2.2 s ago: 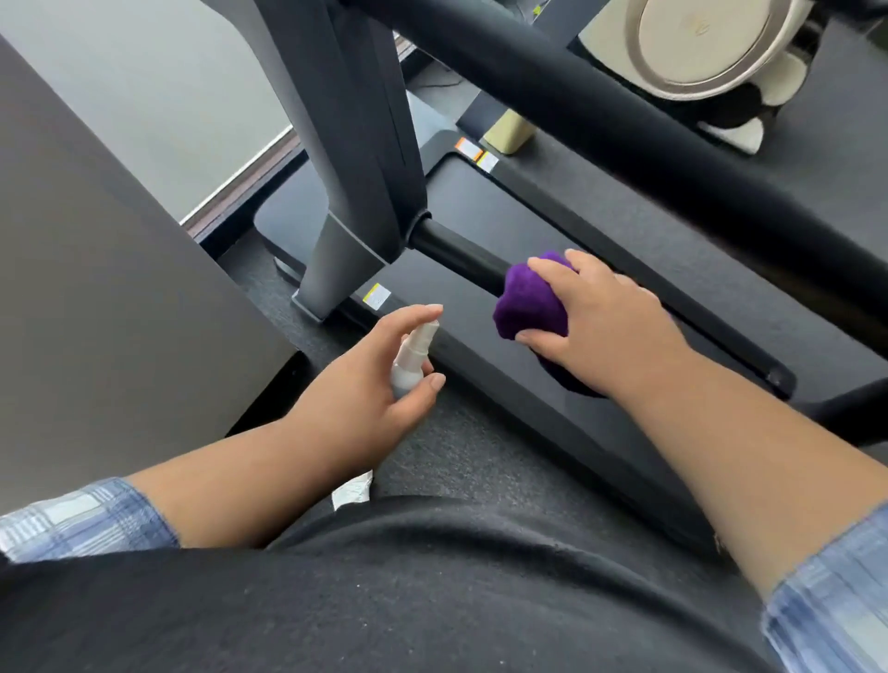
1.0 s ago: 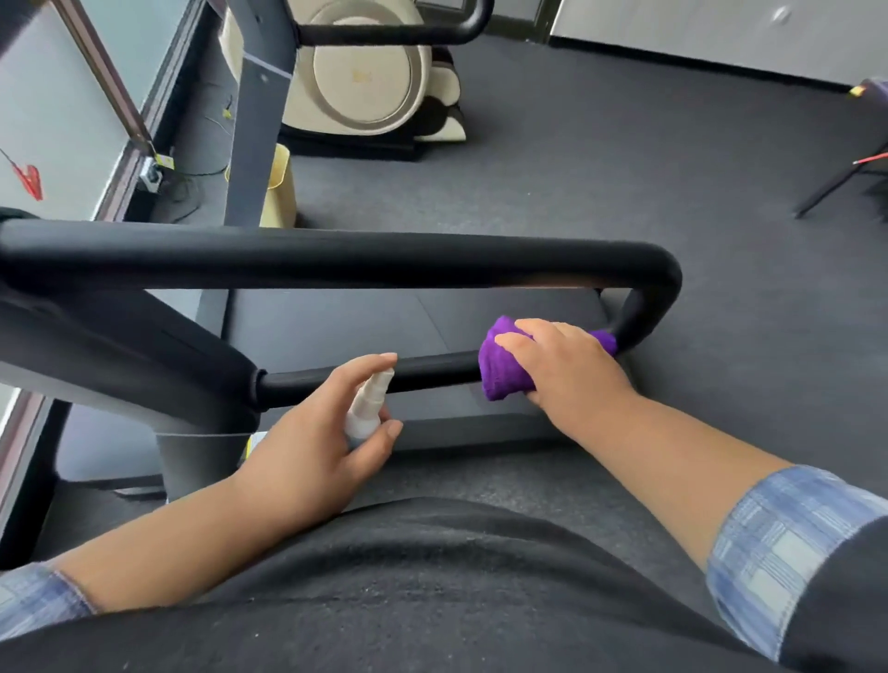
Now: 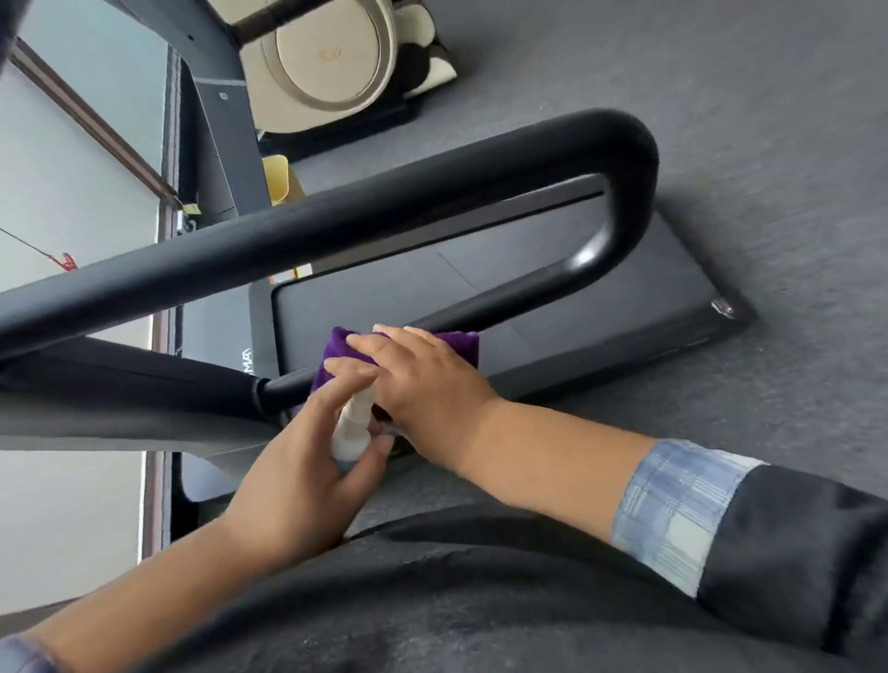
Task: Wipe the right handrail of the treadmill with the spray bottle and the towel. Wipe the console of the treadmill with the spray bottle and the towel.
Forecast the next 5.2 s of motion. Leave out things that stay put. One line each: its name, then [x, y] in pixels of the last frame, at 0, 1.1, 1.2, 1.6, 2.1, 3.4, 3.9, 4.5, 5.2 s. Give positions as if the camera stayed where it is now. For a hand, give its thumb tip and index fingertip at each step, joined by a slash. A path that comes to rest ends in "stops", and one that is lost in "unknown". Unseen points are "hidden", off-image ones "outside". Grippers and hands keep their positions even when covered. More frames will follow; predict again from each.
small white spray bottle: [351, 436] [265, 526] [247, 532] [263, 543] [306, 517] [376, 467] [689, 379] outside [665, 73]
purple towel: [393, 357] [326, 380] [327, 377] [317, 386] [523, 300] [518, 299] [695, 333] outside [714, 8]
left hand: [389, 450]/[375, 374] [308, 520]/[279, 445] [292, 522]/[258, 448] [311, 535]/[274, 463] [358, 524]/[324, 446] [424, 482]/[400, 416] [722, 390]/[737, 305] outside/[877, 46] [654, 43]/[623, 7]
right hand: [384, 388]/[335, 346] [300, 428]/[260, 365] [306, 421]/[258, 366] [314, 405]/[282, 360] [510, 332]/[502, 278] [517, 343]/[476, 300] [687, 338]/[674, 261] outside outside

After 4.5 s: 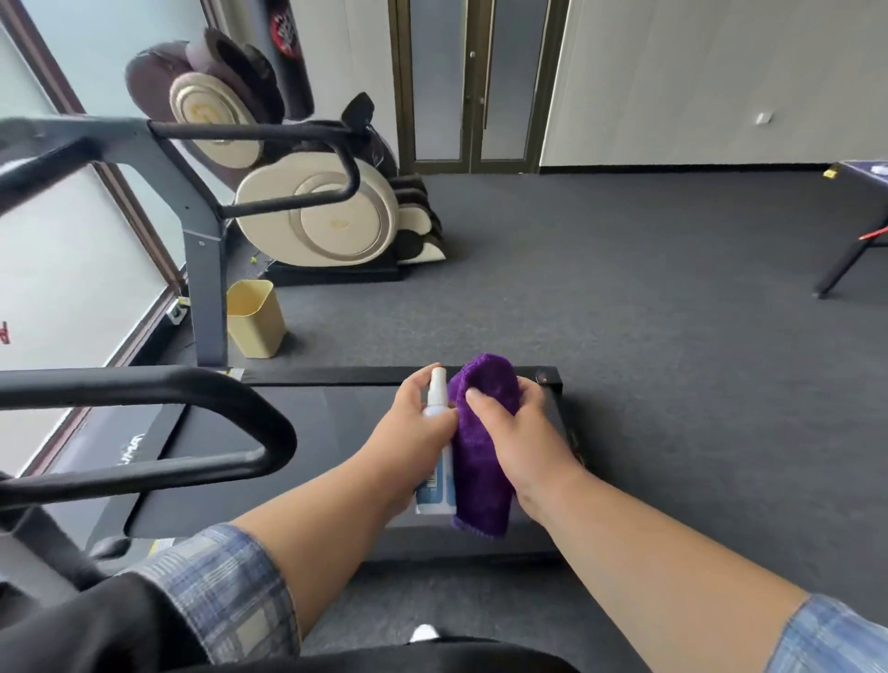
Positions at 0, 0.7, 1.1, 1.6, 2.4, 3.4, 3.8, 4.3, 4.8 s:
small white spray bottle: [437, 451] [376, 335] [313, 262] [302, 141] [84, 102] outside outside outside outside
purple towel: [481, 444] [432, 302] [350, 244] [332, 127] [135, 97] outside [8, 139] [9, 139] [26, 136]
left hand: [467, 409]/[444, 365] [385, 313]/[353, 290] [321, 245]/[286, 229] [305, 142]/[281, 110] [94, 107]/[44, 61] outside outside outside outside
right hand: [468, 389]/[490, 379] [412, 272]/[414, 269] [329, 219]/[329, 215] [306, 113]/[298, 103] [93, 74]/[77, 72] outside [27, 151]/outside [30, 147]/outside [44, 143]/[7, 149]

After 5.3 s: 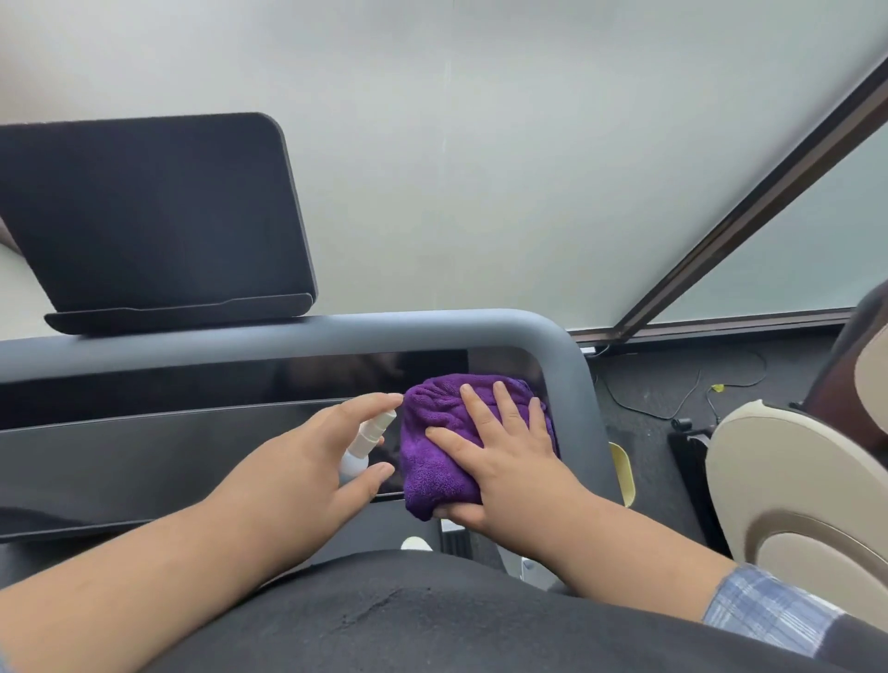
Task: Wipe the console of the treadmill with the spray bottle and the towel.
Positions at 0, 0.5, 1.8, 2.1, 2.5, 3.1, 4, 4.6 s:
small white spray bottle: [355, 459] [303, 428] [126, 522] [68, 540] outside outside outside outside
purple towel: [469, 438] [466, 432] [357, 431] [265, 439] [249, 441] [48, 456] outside outside
left hand: [390, 473]/[401, 401] [339, 439]/[336, 369] [176, 509]/[131, 446] [127, 516]/[61, 463] [47, 543]/outside outside outside outside
right hand: [433, 511]/[431, 422] [433, 508]/[425, 414] [306, 516]/[295, 439] [204, 519]/[199, 437] [194, 523]/[190, 439] outside outside outside

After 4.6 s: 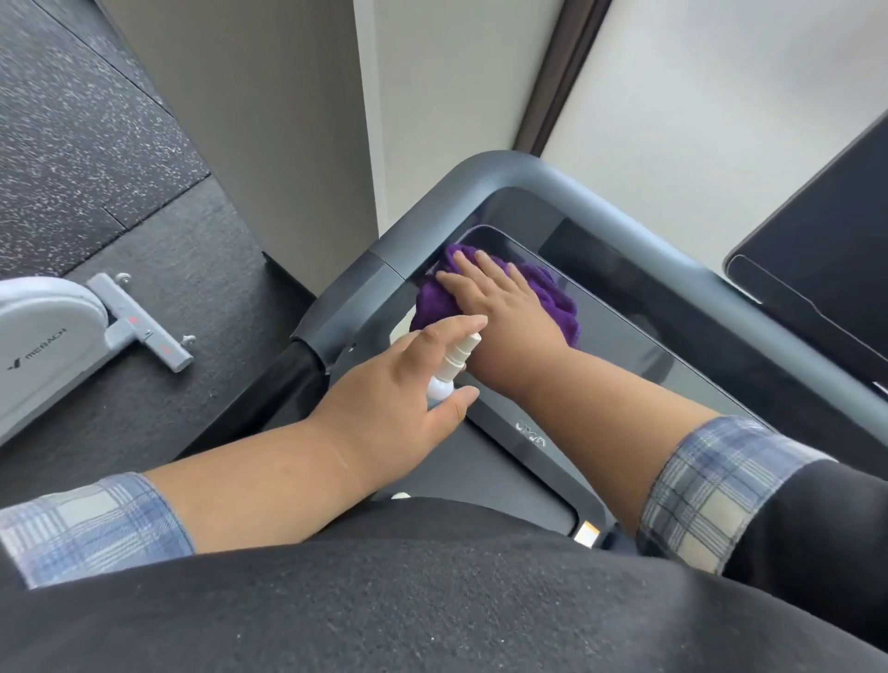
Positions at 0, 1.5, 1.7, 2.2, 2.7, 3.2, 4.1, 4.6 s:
small white spray bottle: [441, 384] [558, 408] [637, 450] [824, 590] outside [762, 550] [511, 363] [759, 507]
purple towel: [497, 298] [598, 341] [685, 403] [884, 572] outside [819, 509] [521, 290] [774, 470]
left hand: [474, 398]/[480, 322] [576, 432]/[619, 364] [653, 474]/[713, 414] [830, 615]/outside outside [767, 561]/[842, 513] [526, 380]/[568, 317] [763, 524]/[853, 482]
right hand: [444, 337]/[442, 270] [535, 358]/[557, 288] [617, 404]/[633, 335] [822, 550]/[847, 482] outside [754, 480]/[796, 428] [470, 302]/[483, 237] [718, 462]/[714, 387]

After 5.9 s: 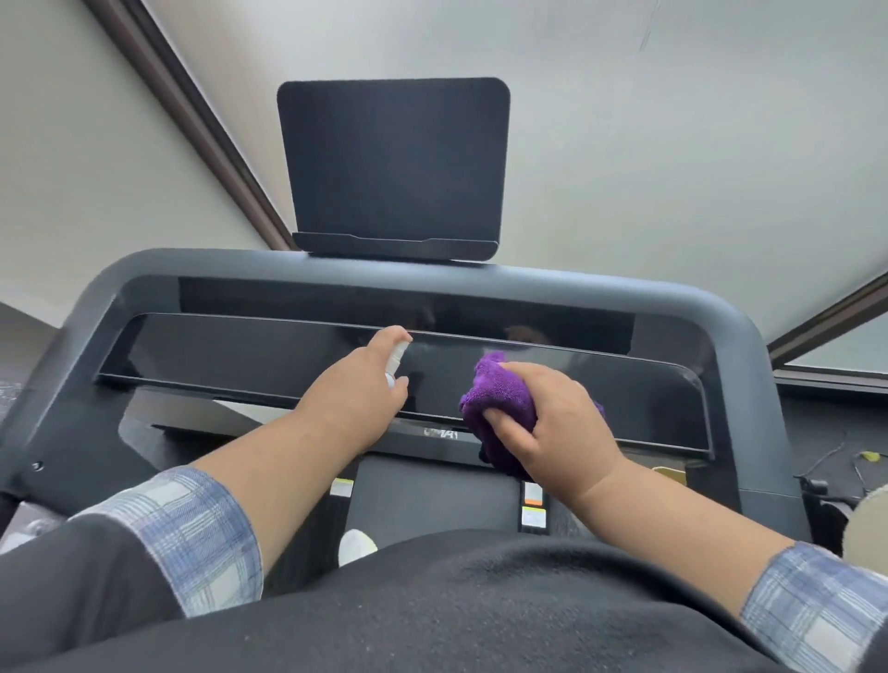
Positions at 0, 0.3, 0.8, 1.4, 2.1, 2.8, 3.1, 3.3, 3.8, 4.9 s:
small white spray bottle: [393, 372] [311, 360] [170, 356] [148, 352] [310, 355] [592, 386] [558, 401] [518, 409] [452, 422] [366, 412]
purple towel: [511, 411] [480, 406] [321, 375] [250, 366] [338, 391] [647, 506] [707, 463] [648, 376] [567, 383] [509, 368]
left hand: [395, 371]/[401, 335] [319, 360]/[315, 320] [179, 354]/[169, 317] [156, 351]/[154, 316] [315, 357]/[327, 319] [588, 393]/[610, 359] [568, 409]/[589, 364] [534, 416]/[550, 364] [476, 432]/[487, 377] [389, 420]/[387, 364]
right hand: [490, 407]/[488, 371] [457, 405]/[454, 370] [295, 371]/[308, 342] [220, 369]/[240, 345] [346, 374]/[348, 334] [657, 483]/[662, 444] [719, 433]/[729, 402] [628, 370]/[653, 324] [502, 400]/[522, 346] [460, 406]/[478, 347]

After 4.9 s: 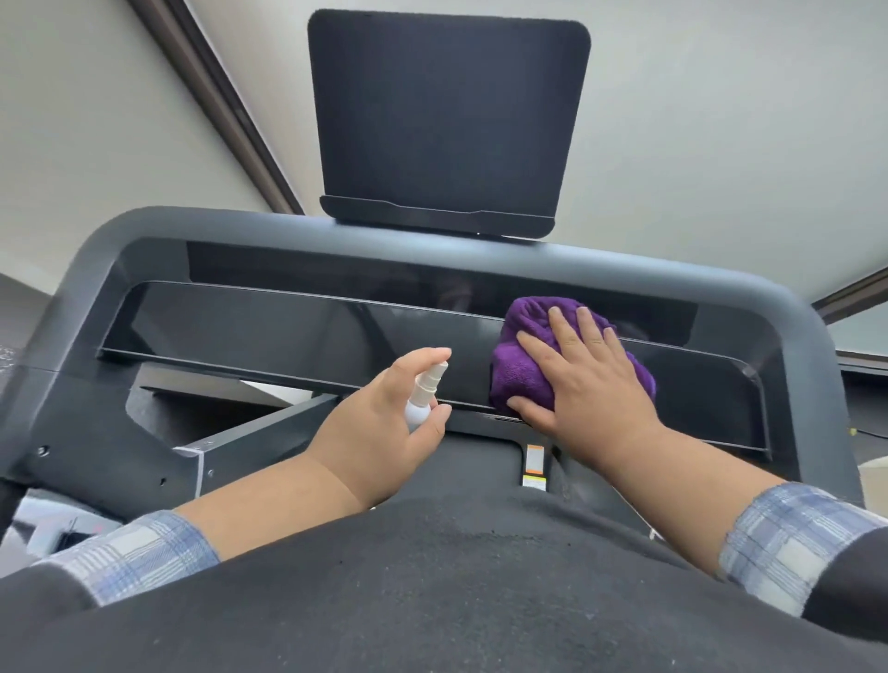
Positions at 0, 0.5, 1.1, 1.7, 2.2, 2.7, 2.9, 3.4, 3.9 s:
small white spray bottle: [419, 407] [358, 417] [266, 419] [169, 410] [136, 402] [82, 412] [93, 410] [46, 415] [63, 398]
purple towel: [562, 358] [449, 329] [375, 327] [343, 337] [265, 330] [178, 303] [171, 305] [165, 313] [162, 308]
left hand: [441, 413]/[444, 356] [383, 420]/[377, 362] [294, 420]/[277, 364] [196, 410]/[177, 355] [159, 403]/[148, 348] [107, 410]/[89, 357] [122, 407]/[92, 355] [68, 408]/[52, 355] [97, 396]/[58, 342]
right hand: [510, 397]/[525, 333] [386, 381]/[410, 306] [315, 388]/[342, 303] [298, 394]/[317, 308] [218, 390]/[241, 308] [139, 348]/[149, 282] [144, 357]/[142, 291] [149, 358]/[127, 292] [133, 350]/[141, 284]

